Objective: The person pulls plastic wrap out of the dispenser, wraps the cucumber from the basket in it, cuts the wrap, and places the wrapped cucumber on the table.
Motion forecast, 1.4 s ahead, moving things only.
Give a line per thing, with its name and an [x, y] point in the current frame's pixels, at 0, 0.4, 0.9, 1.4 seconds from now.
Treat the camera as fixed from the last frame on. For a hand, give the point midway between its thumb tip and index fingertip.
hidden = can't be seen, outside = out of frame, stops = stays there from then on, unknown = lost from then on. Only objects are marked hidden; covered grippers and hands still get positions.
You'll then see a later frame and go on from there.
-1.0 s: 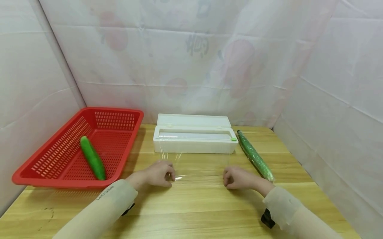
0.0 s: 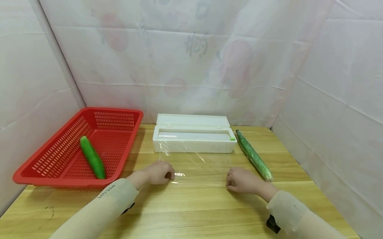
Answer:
left hand: [175, 181] [185, 170] [188, 185] [189, 169]
right hand: [233, 189] [227, 185] [227, 191] [226, 192]

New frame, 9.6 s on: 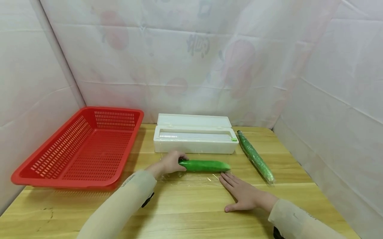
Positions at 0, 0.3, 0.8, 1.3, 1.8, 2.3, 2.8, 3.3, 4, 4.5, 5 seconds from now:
clear plastic wrap sheet: [196, 174] [196, 174] [196, 173] [196, 171] [196, 169] [196, 166] [197, 163] [196, 165] [196, 164] [196, 163] hidden
left hand: [193, 166] [192, 167] [192, 168] [194, 174] [191, 170] [191, 168] [189, 167] [190, 167] [175, 170] [174, 165] unknown
right hand: [227, 194] [226, 190] [227, 174] [225, 166] [226, 167] [227, 168] [231, 160] [222, 168] stops

